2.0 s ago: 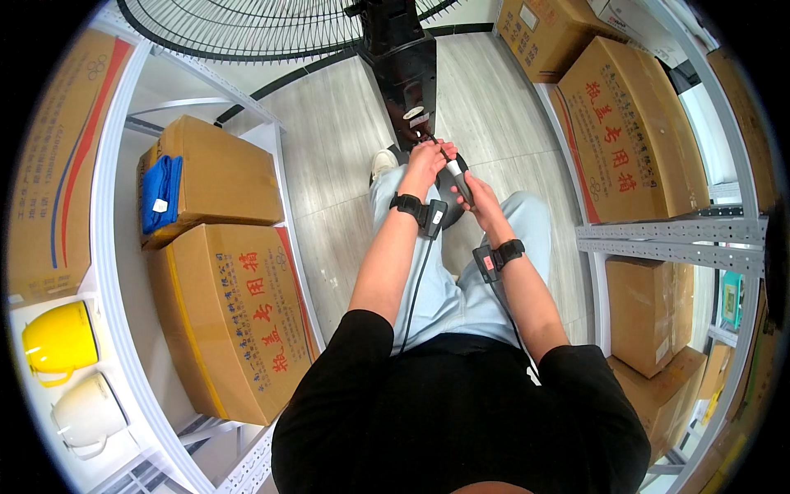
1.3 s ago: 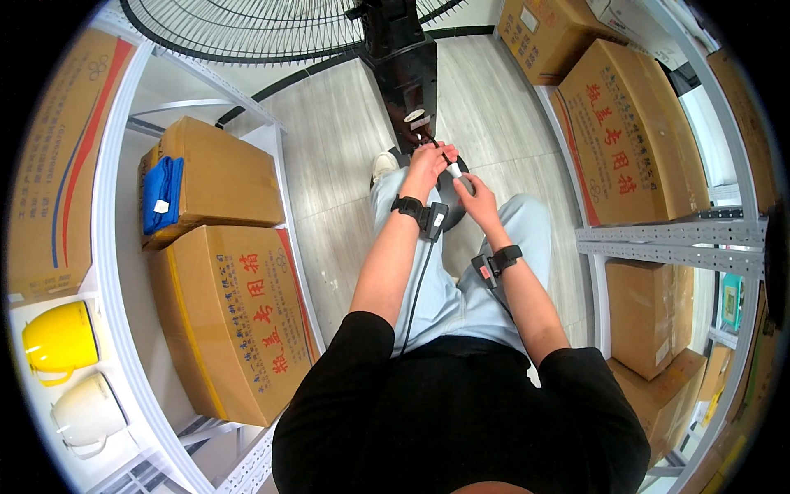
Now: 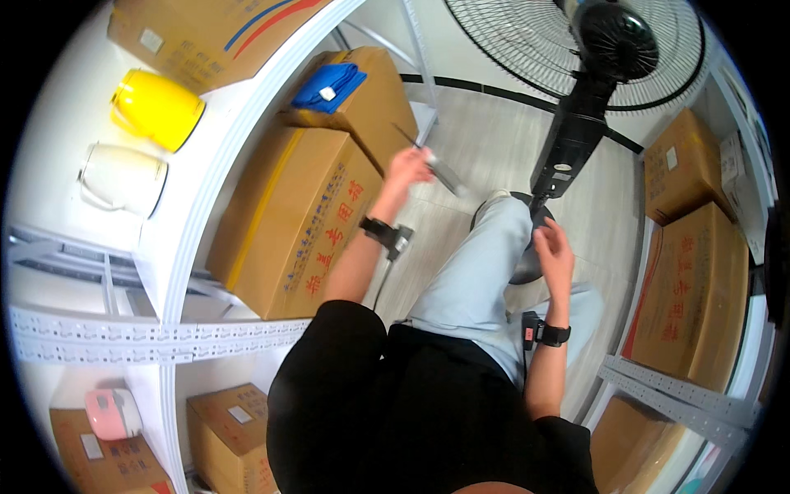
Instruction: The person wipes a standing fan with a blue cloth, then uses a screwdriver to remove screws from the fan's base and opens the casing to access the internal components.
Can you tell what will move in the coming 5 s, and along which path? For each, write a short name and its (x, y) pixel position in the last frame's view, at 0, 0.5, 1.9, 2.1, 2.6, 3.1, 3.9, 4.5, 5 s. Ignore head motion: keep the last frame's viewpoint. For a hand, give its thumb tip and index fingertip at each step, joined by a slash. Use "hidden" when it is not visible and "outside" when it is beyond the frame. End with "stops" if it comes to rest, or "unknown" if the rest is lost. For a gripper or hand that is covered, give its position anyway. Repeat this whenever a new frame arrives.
gray-handled screwdriver: (432, 164) (332, 165) hidden (319, 163) stops
blue cloth: (328, 88) (328, 88) (338, 86) (392, 87) (578, 242) (603, 141) (593, 164) (566, 163) (580, 142)
left hand: (426, 153)/(427, 157) (326, 156)/(329, 168) (331, 85)/(326, 86) (388, 72)/(381, 69) (593, 286)/(601, 278) (563, 87)/(555, 78) (580, 96)/(570, 79) (566, 92)/(562, 81) (569, 92)/(565, 81)
right hand: (538, 234)/(546, 220) (594, 241)/(590, 236) (591, 242)/(587, 239) (597, 233)/(595, 225) (605, 255)/(586, 238) (595, 142)/(634, 120) (588, 169)/(614, 158) (556, 181)/(581, 164) (585, 142)/(603, 121)

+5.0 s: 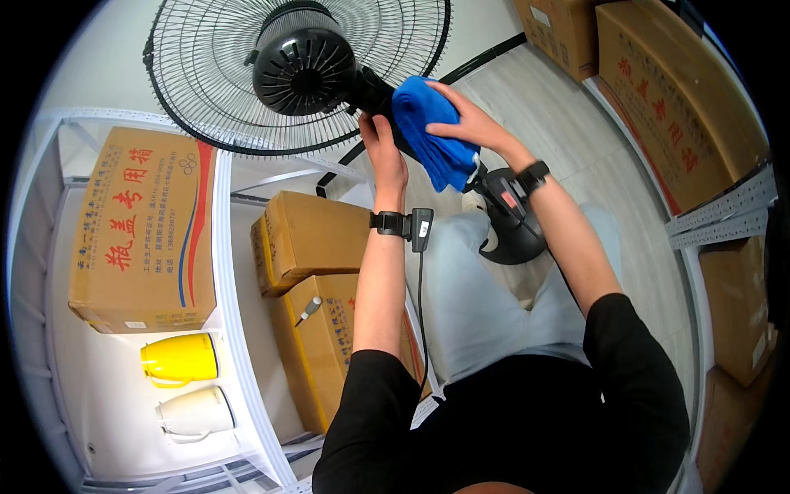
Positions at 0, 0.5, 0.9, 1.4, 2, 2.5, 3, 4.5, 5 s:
blue cloth: (433, 132) (476, 169) (408, 124) (473, 172) (409, 131) (395, 129) (406, 128) (400, 162) (430, 155)
left hand: (375, 115)/(371, 102) (374, 113)/(376, 101) (379, 118)/(381, 105) (382, 113)/(379, 101) (415, 149)/(385, 127) (379, 126)/(342, 129) (433, 130)/(370, 115) (423, 176)/(375, 156) (392, 176)/(379, 131)
right hand: (434, 128)/(433, 88) (476, 162)/(479, 148) (416, 137)/(424, 91) (474, 170)/(488, 146) (414, 169)/(415, 124) (410, 136)/(414, 94) (386, 101)/(397, 75) (424, 182)/(422, 143) (455, 90)/(437, 86)

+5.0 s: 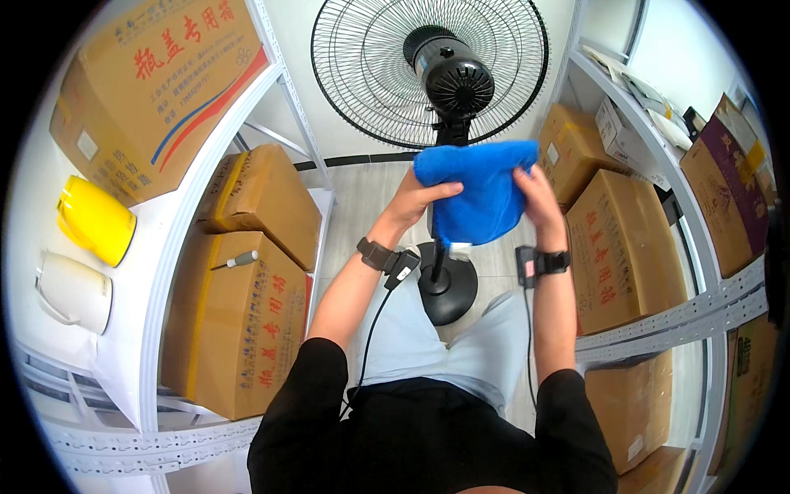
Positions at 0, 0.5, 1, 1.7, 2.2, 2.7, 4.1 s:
blue cloth: (476, 188) (467, 81) (469, 79) (501, 79) (515, 96) (434, 74) (434, 91)
left hand: (459, 182)/(460, 153) (450, 59)/(441, 70) (423, 45)/(441, 48) (444, 70)/(441, 53) (416, 55)/(435, 49) (371, 57)/(413, 51) (425, 81)/(409, 62)
right hand: (515, 164)/(501, 155) (477, 36)/(481, 26) (473, 45)/(467, 35) (511, 54)/(497, 49) (530, 70)/(518, 61) (440, 64)/(450, 40) (488, 62)/(469, 54)

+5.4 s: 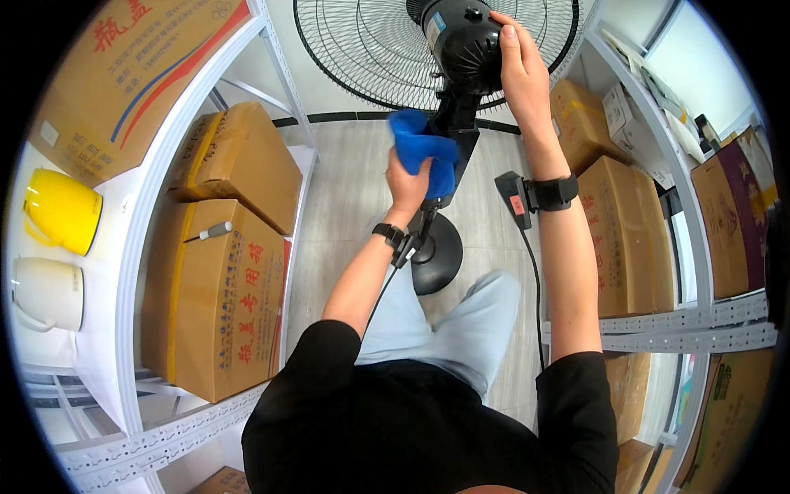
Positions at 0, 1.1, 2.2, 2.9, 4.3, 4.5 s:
blue cloth: (425, 151) (433, 151) (460, 135) (448, 186) (428, 211) (448, 184)
left hand: (431, 155)/(402, 139) (446, 159)/(401, 131) (437, 125)/(422, 119) (451, 121)/(430, 102) (445, 119)/(427, 99) (450, 122)/(437, 102)
right hand: (507, 29)/(491, 15) (489, 150)/(506, 126) (476, 128)/(506, 120) (454, 173)/(458, 161) (459, 200)/(448, 197) (474, 172)/(468, 169)

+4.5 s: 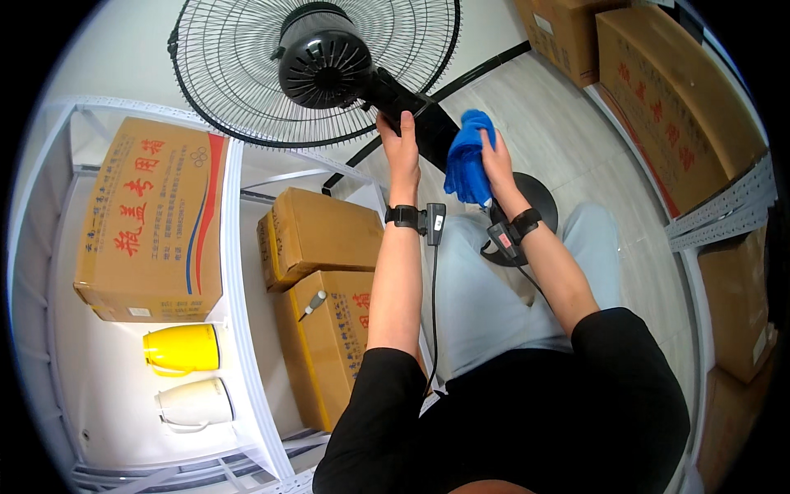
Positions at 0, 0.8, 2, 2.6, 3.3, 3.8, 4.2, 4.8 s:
blue cloth: (469, 157) (475, 157) (469, 169) (428, 173) (442, 179) (442, 192) (352, 226) (280, 256)
left hand: (406, 112)/(389, 101) (406, 121)/(385, 103) (393, 132)/(387, 112) (408, 172)/(397, 150) (390, 184)/(417, 172) (414, 209)/(420, 193) (330, 235)/(329, 228) (293, 274)/(292, 277)
right hand: (481, 130)/(478, 129) (471, 153)/(483, 128) (474, 165)/(480, 135) (433, 183)/(443, 134) (440, 149)/(438, 138) (445, 154)/(453, 150) (428, 214)/(430, 211) (458, 202)/(457, 203)

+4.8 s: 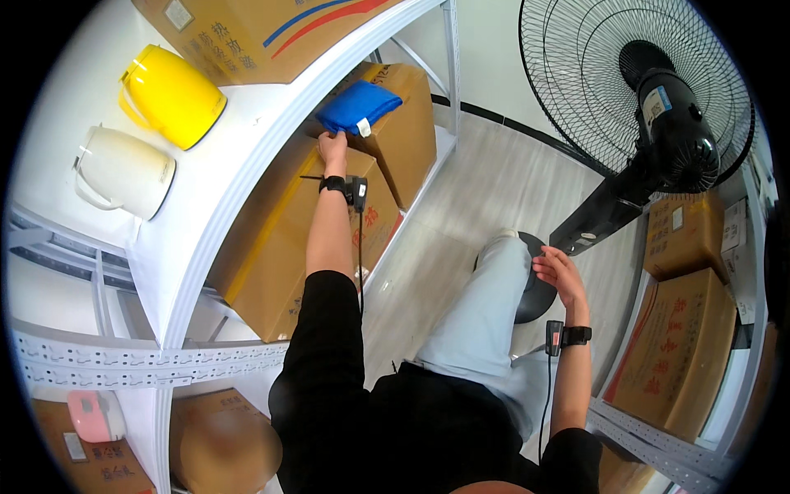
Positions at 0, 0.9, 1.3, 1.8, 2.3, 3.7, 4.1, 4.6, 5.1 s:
gray-handled screwdriver: (318, 178) (444, 207) (554, 291) (559, 275) (563, 271) stops
left hand: (343, 131)/(335, 132) (443, 193)/(439, 190) (556, 283)/(561, 282) (559, 247)/(559, 248) (560, 247)/(561, 245) (560, 242)/(562, 242) (566, 246)/(564, 247) stops
right hand: (549, 252)/(542, 248) (557, 267)/(541, 262) (558, 286)/(540, 283) (551, 293)/(547, 287) (560, 289)/(557, 284) (558, 282)/(569, 276) (573, 282)/(557, 280) (566, 280)/(553, 282) (566, 280)/(558, 283)

